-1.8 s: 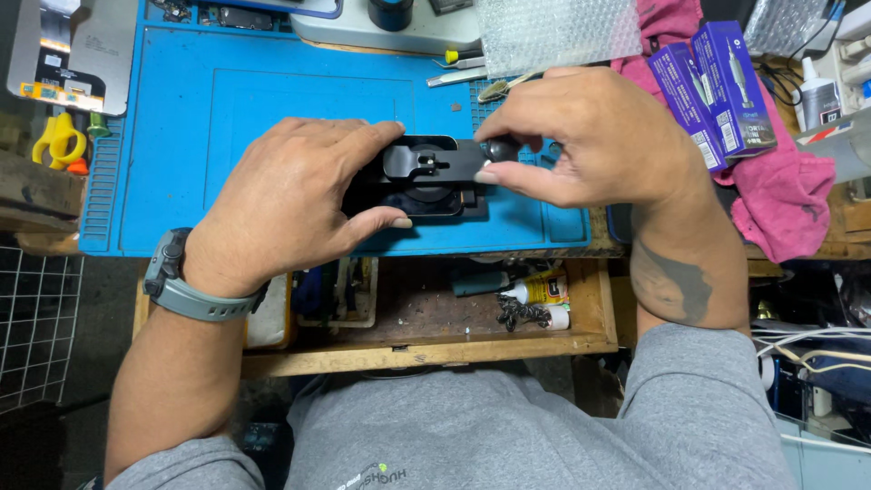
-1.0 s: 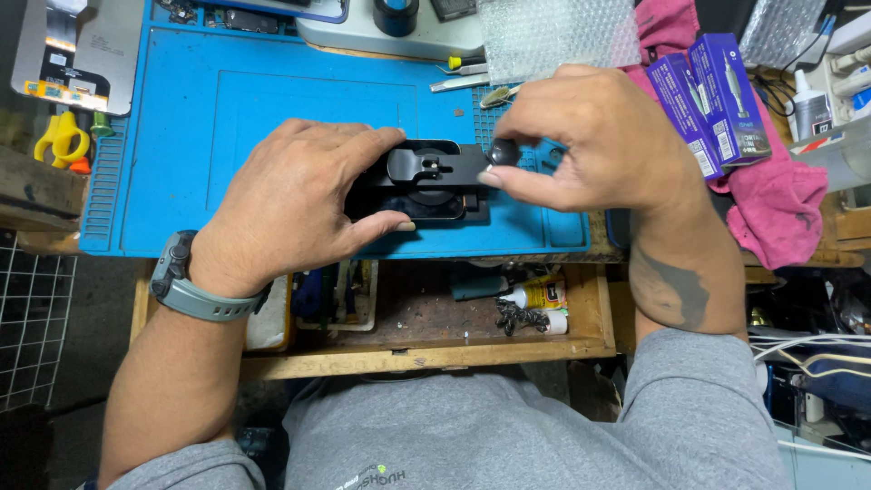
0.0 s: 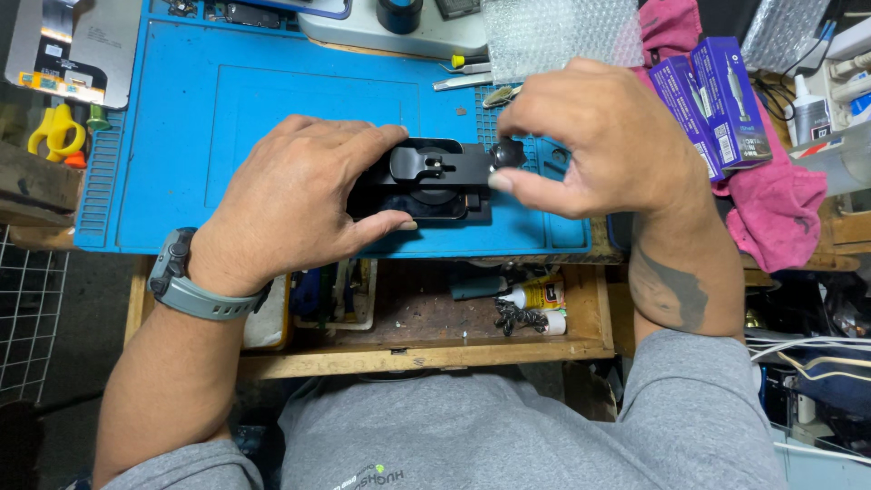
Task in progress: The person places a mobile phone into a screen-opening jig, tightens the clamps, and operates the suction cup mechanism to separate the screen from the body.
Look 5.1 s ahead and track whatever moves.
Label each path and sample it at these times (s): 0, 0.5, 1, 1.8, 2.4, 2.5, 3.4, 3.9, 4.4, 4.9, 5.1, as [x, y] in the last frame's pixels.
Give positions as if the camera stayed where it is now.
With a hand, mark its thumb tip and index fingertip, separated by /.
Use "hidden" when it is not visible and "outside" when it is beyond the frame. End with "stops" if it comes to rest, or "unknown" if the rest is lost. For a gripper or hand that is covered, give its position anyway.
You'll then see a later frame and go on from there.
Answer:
black screen-opening jig with clamped phone: [407, 176] [404, 176] [405, 176] [404, 176] [403, 176] [404, 176] [403, 175] [398, 176] [393, 153] stops
left hand: [405, 226]/[399, 131] [404, 224]/[398, 132] [406, 224]/[398, 133] [405, 224]/[397, 132] [405, 225]/[397, 133] [405, 225]/[397, 133] [403, 228]/[398, 135] [377, 230]/[375, 118] [392, 200]/[361, 116] [395, 198]/[354, 116] [395, 199]/[354, 115]
right hand: [498, 188]/[521, 136] [490, 191]/[519, 137] [484, 189]/[524, 138] [488, 175]/[516, 139] [490, 182]/[520, 141] [499, 181]/[512, 137] [490, 195]/[488, 142] [503, 193]/[486, 131] [504, 115]/[478, 81] [495, 118]/[488, 70] [500, 111]/[485, 74]

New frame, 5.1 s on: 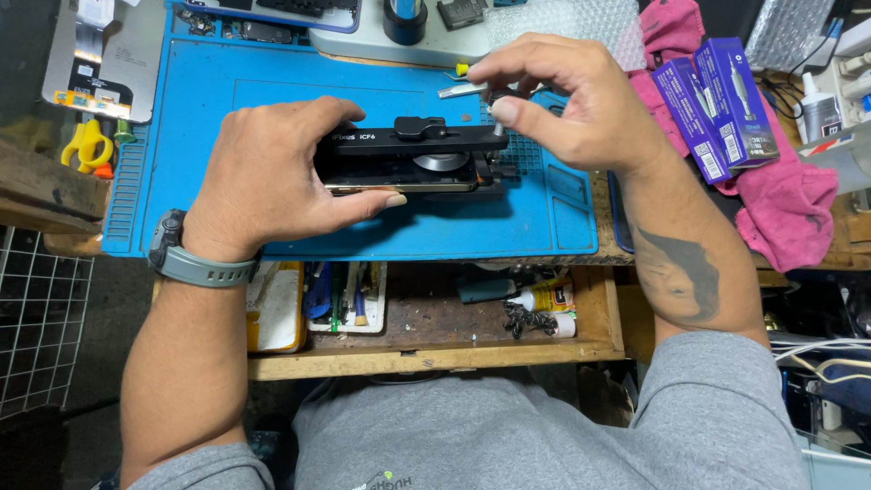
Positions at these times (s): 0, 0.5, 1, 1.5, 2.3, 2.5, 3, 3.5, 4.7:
right hand: [496, 113]/[481, 78] [505, 98]/[485, 83] [491, 107]/[486, 84] [482, 113]/[491, 85] [504, 111]/[482, 91] [503, 112]/[481, 92] [505, 112]/[483, 92] [504, 112]/[484, 92] [496, 111]/[485, 88]

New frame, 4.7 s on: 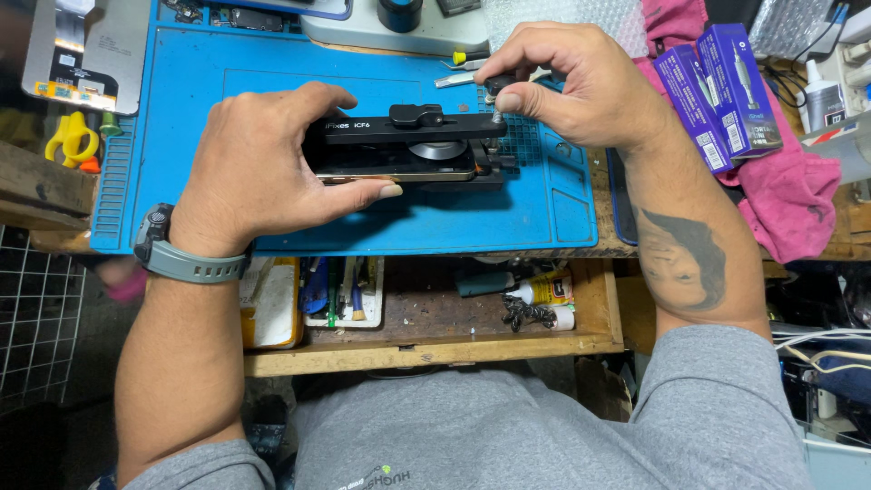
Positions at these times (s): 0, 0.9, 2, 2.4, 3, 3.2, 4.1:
right hand: [497, 103]/[486, 80] [496, 98]/[493, 80] [514, 96]/[485, 62] [513, 97]/[488, 67] [511, 101]/[488, 71] [510, 99]/[490, 71] [502, 111]/[490, 73]

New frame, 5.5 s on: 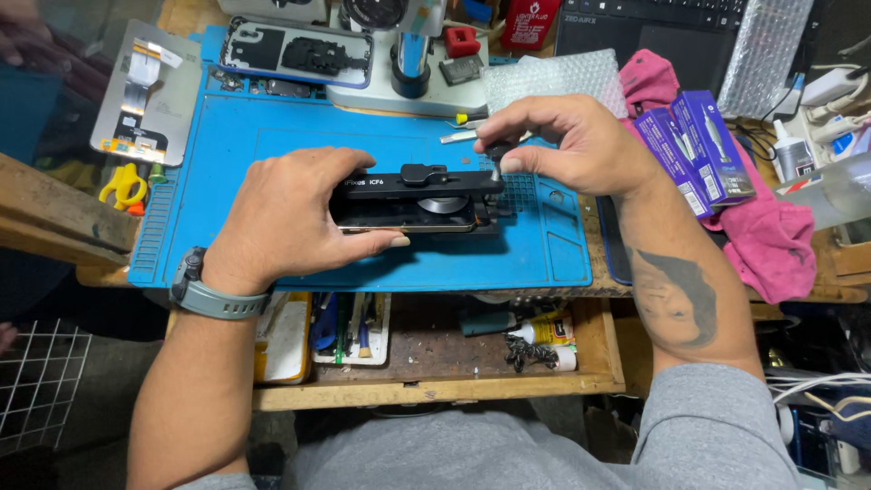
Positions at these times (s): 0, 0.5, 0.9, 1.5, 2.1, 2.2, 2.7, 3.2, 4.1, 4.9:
left hand: [396, 238]/[367, 165] [386, 258]/[376, 166] [391, 257]/[370, 173] [395, 253]/[376, 168] [394, 248]/[376, 172] [397, 246]/[377, 163] [449, 250]/[421, 178] [446, 248]/[414, 179] [453, 250]/[411, 183] [454, 244]/[407, 190]
right hand: [505, 169]/[484, 140] [497, 229]/[474, 176] [503, 222]/[476, 182] [495, 222]/[479, 176] [501, 219]/[481, 170] [507, 211]/[470, 171] [506, 209]/[479, 178] [502, 214]/[482, 176] [506, 212]/[476, 182] [504, 207]/[474, 183]

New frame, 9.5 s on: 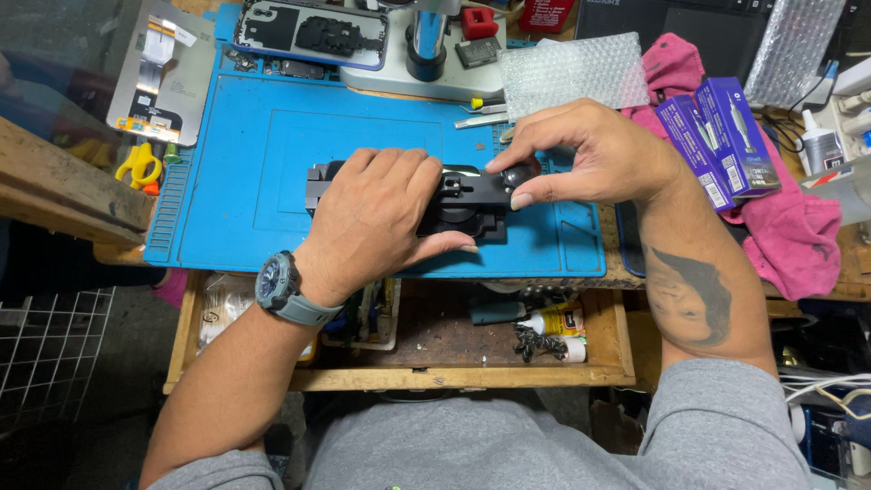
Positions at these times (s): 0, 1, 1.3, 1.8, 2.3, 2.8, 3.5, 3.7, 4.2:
right hand: [517, 208]/[494, 175] [512, 220]/[512, 175] [508, 219]/[520, 175] [506, 219]/[524, 175] [506, 219]/[523, 174] [511, 211]/[507, 169] stops

